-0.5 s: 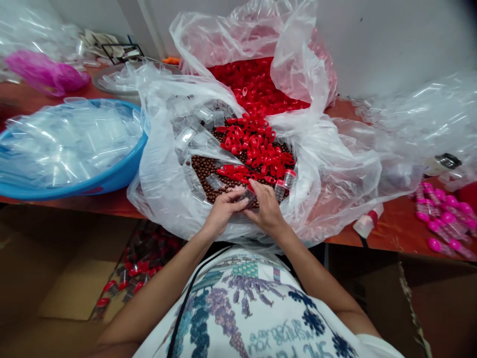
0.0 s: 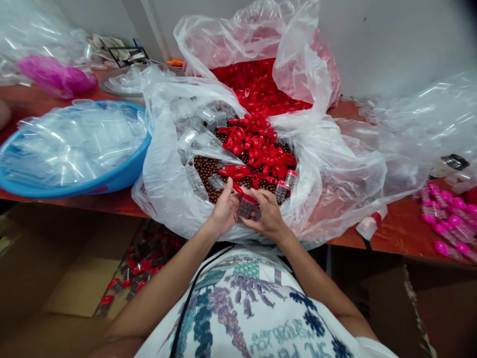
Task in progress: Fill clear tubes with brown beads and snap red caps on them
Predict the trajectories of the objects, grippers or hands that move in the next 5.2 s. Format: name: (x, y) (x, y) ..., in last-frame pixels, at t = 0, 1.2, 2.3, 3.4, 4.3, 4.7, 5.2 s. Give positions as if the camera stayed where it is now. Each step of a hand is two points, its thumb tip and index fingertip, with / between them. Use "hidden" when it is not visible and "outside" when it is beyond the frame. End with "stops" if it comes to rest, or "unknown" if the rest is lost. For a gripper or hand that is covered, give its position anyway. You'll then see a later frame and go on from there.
bead-filled clear tube with red cap: (247, 206) (236, 206) (254, 208) (273, 186) hidden hidden hidden
bead-filled clear tube with red cap: (291, 180) (291, 180) (291, 180) (292, 194) hidden hidden hidden
clear plastic tube: (217, 183) (217, 183) (217, 183) (217, 183) (214, 184) (216, 183) (217, 193)
left hand: (233, 180)/(257, 190) (239, 186)/(247, 197) (260, 188)/(266, 184) (293, 183)/(285, 184) (145, 262)/(142, 250) (197, 180)/(204, 167) (203, 185)/(207, 172)
right hand: (245, 215)/(250, 190) (237, 217)/(242, 188) (252, 219)/(258, 194) (284, 196)/(289, 180) (223, 186)/(220, 185) (219, 186)/(217, 179) (222, 191)/(219, 191)

